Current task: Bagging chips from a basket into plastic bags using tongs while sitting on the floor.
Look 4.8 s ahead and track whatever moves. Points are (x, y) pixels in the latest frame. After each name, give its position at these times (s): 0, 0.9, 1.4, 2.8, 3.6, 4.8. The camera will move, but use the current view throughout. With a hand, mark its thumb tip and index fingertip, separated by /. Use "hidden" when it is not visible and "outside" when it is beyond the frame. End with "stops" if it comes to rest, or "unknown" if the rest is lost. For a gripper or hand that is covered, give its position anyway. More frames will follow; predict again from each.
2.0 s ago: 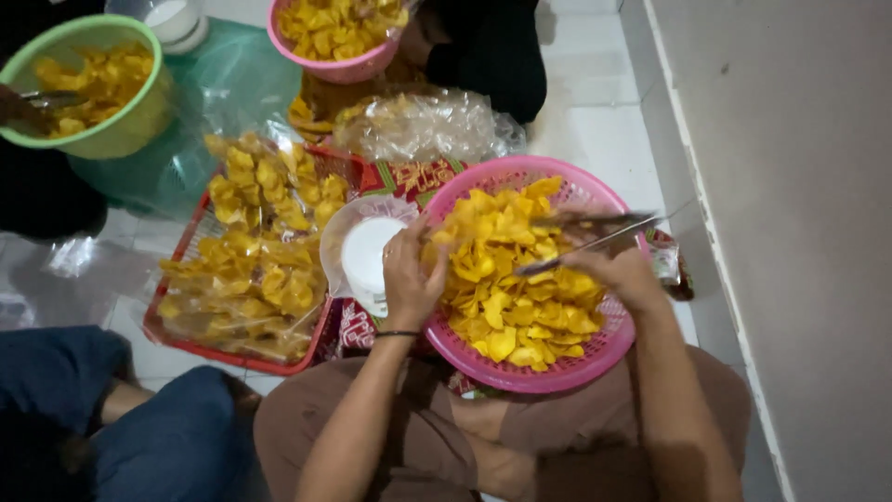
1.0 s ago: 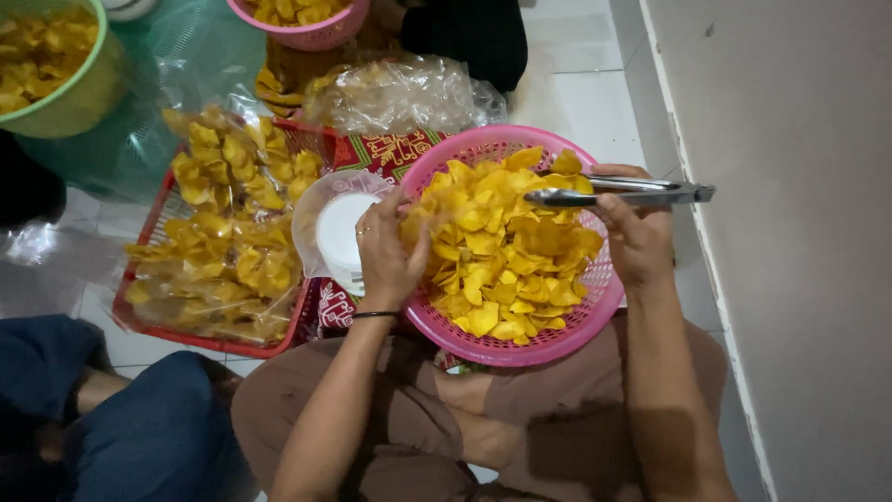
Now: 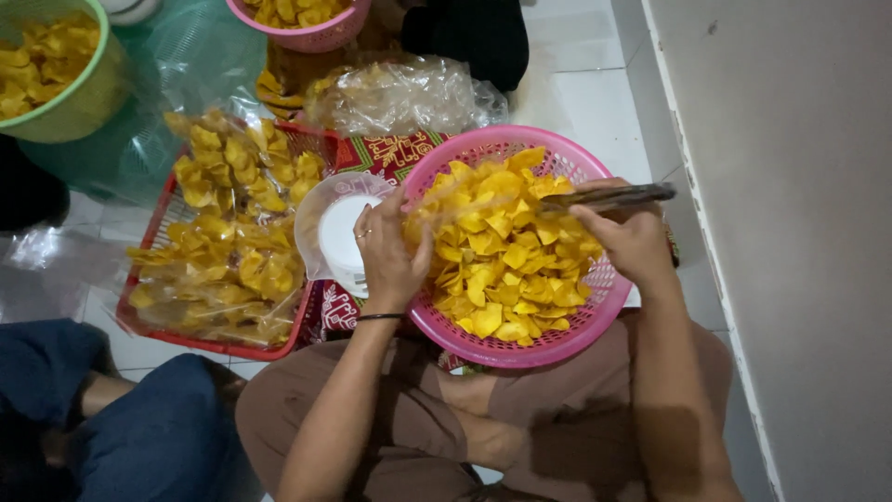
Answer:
metal tongs: (608, 198) (658, 189) (657, 187) (704, 244) (603, 297) (679, 274)
clear plastic bag of chips: (446, 220) (451, 222) (454, 220) (450, 221) (452, 230) (390, 228)
left hand: (428, 225)/(407, 186) (434, 229)/(421, 189) (433, 226)/(417, 186) (430, 232)/(404, 191) (446, 240)/(422, 202) (333, 216)/(383, 169)
right hand: (565, 215)/(575, 191) (660, 183)/(642, 169) (652, 187)/(642, 172) (652, 235)/(680, 213) (546, 295)/(549, 261) (637, 275)/(665, 244)

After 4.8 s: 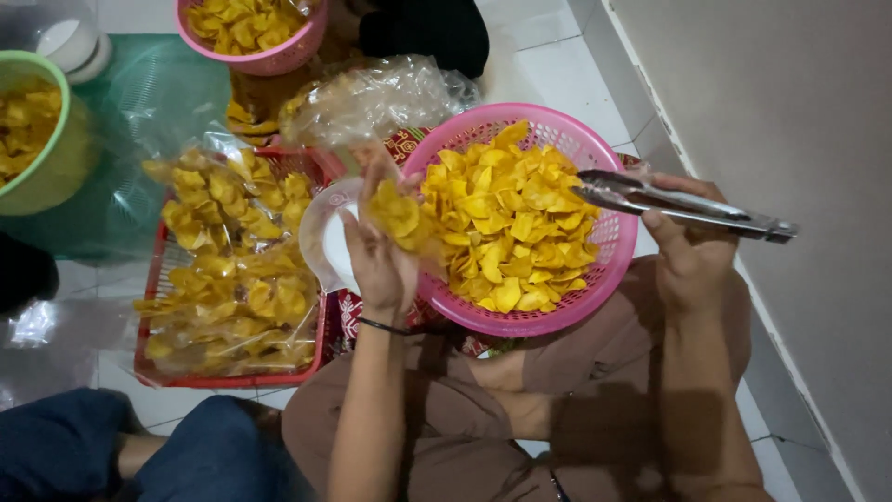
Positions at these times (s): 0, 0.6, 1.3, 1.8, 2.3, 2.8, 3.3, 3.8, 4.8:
metal tongs: (683, 206) (613, 258) (618, 249) (700, 176) (630, 142) (658, 217) (539, 275) (555, 262) (697, 170)
clear plastic bag of chips: (399, 216) (439, 228) (453, 224) (471, 219) (479, 221) (447, 229) (437, 230) (440, 232) (468, 222)
left hand: (343, 214)/(381, 161) (454, 213)/(409, 201) (467, 241)/(446, 194) (491, 254)/(462, 192) (499, 262)/(470, 192) (454, 234)/(420, 171) (438, 228)/(399, 171) (441, 228)/(402, 169) (488, 250)/(457, 185)
right hand: (643, 216)/(665, 181) (566, 274)/(576, 249) (583, 256)/(587, 239) (689, 187)/(677, 158) (577, 171)/(583, 127) (615, 245)/(622, 198) (504, 292)/(515, 250) (522, 276)/(526, 257) (657, 181)/(660, 153)

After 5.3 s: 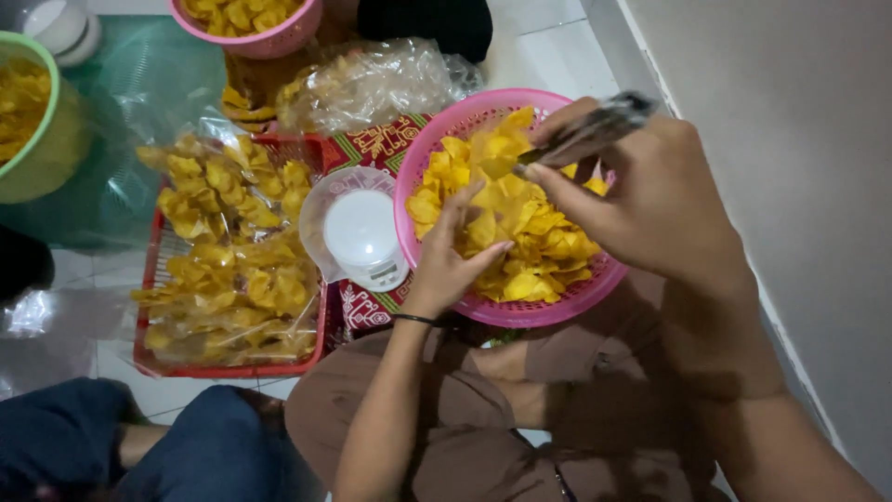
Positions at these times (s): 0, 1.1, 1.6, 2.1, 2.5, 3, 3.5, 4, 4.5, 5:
metal tongs: (585, 134) (668, 160) (610, 152) (647, 147) (690, 130) (677, 144) (634, 191) (624, 188) (776, 159) (652, 200)
clear plastic bag of chips: (496, 206) (436, 220) (420, 218) (433, 205) (452, 212) (460, 210) (455, 203) (463, 213) (487, 213) (492, 211)
left hand: (507, 250)/(480, 179) (440, 215)/(414, 174) (425, 211)/(392, 170) (455, 213)/(417, 158) (480, 233)/(444, 169) (485, 240)/(450, 176) (482, 228)/(440, 164) (492, 237)/(459, 177) (512, 256)/(490, 183) (513, 257)/(497, 190)
right hand: (539, 170)/(533, 142) (610, 207)/(625, 132) (576, 184)/(580, 132) (620, 171)/(626, 141) (652, 150)/(656, 122) (628, 175)/(637, 138) (586, 213)/(594, 200) (587, 207)/(594, 187) (716, 183)/(767, 130) (578, 208)/(609, 166)

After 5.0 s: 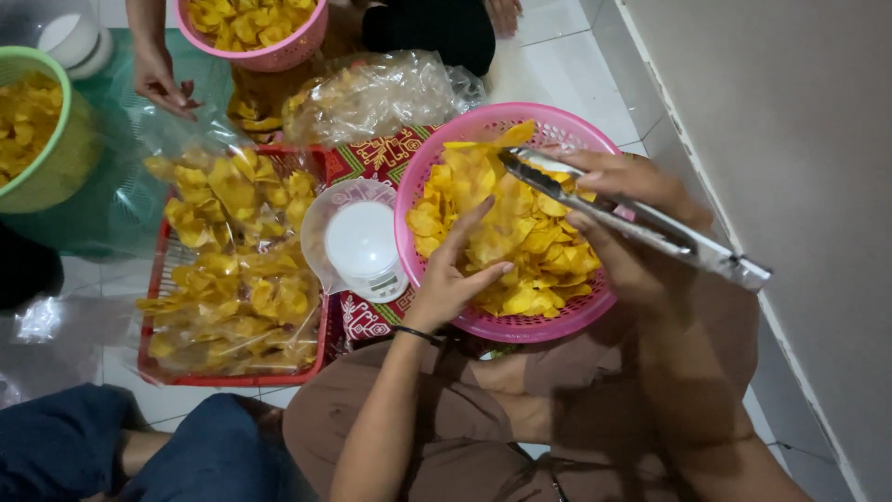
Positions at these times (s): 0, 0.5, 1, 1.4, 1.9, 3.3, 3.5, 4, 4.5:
metal tongs: (634, 218) (630, 234) (697, 152) (720, 158) (724, 157) (588, 200) (585, 201) (597, 191) (626, 201)
clear plastic bag of chips: (488, 223) (487, 227) (437, 221) (332, 197) (370, 217) stops
left hand: (507, 270)/(492, 204) (505, 270)/(486, 200) (455, 248)/(438, 205) (348, 206)/(326, 175) (355, 228)/(339, 208) (430, 315)/(391, 287) (428, 318)/(395, 288) stops
right hand: (564, 224)/(591, 184) (560, 245)/(583, 203) (649, 164)/(681, 134) (688, 156)/(710, 135) (692, 150)/(715, 134) (560, 220)/(567, 190) (558, 217)/(568, 187) (566, 215)/(575, 180) (598, 221)/(611, 185)

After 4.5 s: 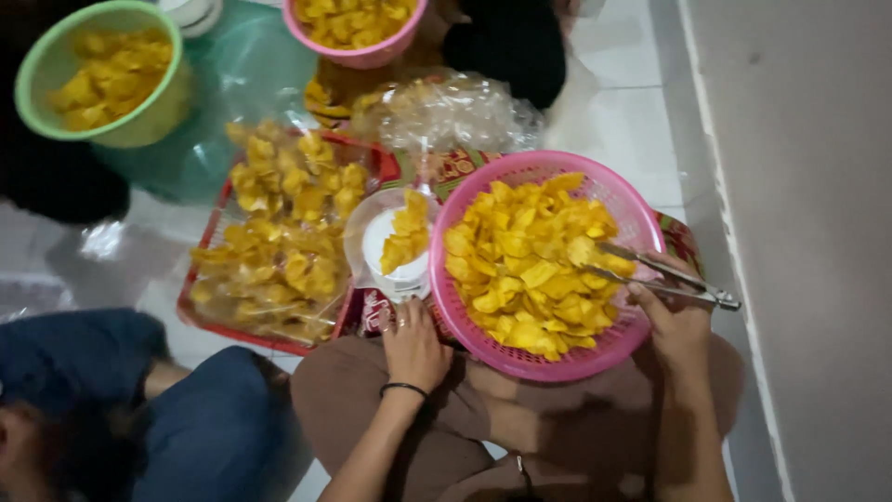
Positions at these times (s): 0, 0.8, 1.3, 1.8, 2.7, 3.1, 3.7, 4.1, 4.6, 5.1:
metal tongs: (661, 278) (673, 282) (660, 275) (678, 269) (710, 290) (668, 293) (588, 310) (629, 294) (670, 284) (641, 276)
clear plastic bag of chips: (407, 230) (407, 230) (407, 230) (407, 230) (411, 229) (361, 253) (476, 278) (479, 275) (478, 271) (488, 276)
left hand: (442, 344)/(418, 302) (446, 341)/(419, 298) (449, 340)/(419, 309) (414, 294)/(392, 281) (415, 248)/(395, 235) (365, 271)/(348, 254) (482, 322)/(464, 286) (499, 324)/(477, 285) (496, 323)/(473, 281) (502, 326)/(481, 280)
right hand: (628, 290)/(649, 258) (641, 299)/(666, 258) (619, 289)/(648, 254) (635, 277)/(662, 248) (676, 291)/(696, 277) (613, 309)/(638, 268) (562, 317)/(568, 283) (578, 298)/(593, 280) (639, 285)/(650, 270) (609, 293)/(619, 267)

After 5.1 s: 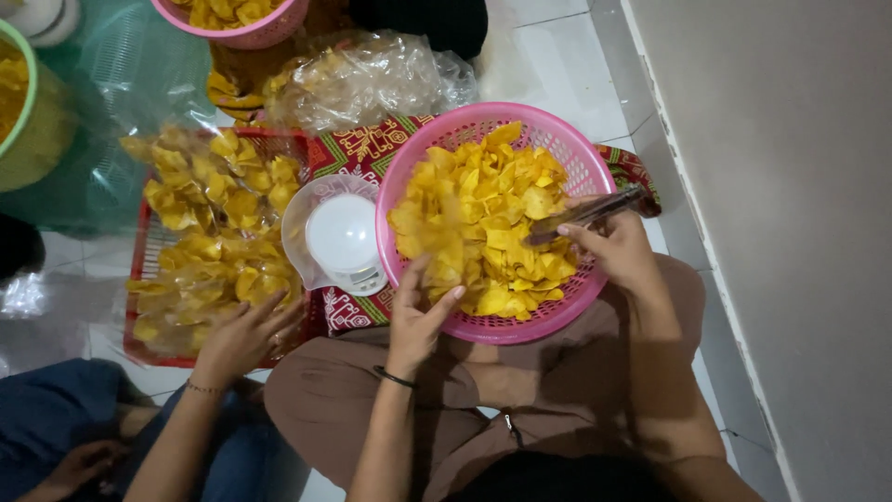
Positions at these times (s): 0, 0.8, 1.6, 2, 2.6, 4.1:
metal tongs: (588, 213) (723, 188) (671, 211) (678, 194) (589, 224) (588, 228)
clear plastic bag of chips: (436, 244) (468, 239) (494, 242) (456, 249) (411, 258) (242, 277)
left hand: (461, 292)/(431, 249) (477, 299)/(457, 253) (487, 307)/(472, 256) (480, 318)/(480, 264) (431, 281)/(407, 248) (293, 303)/(283, 280)
right hand: (560, 236)/(566, 208) (708, 208)/(720, 163) (649, 228)/(664, 190) (658, 202)/(668, 179) (557, 230)/(578, 210) (549, 243)/(583, 209)

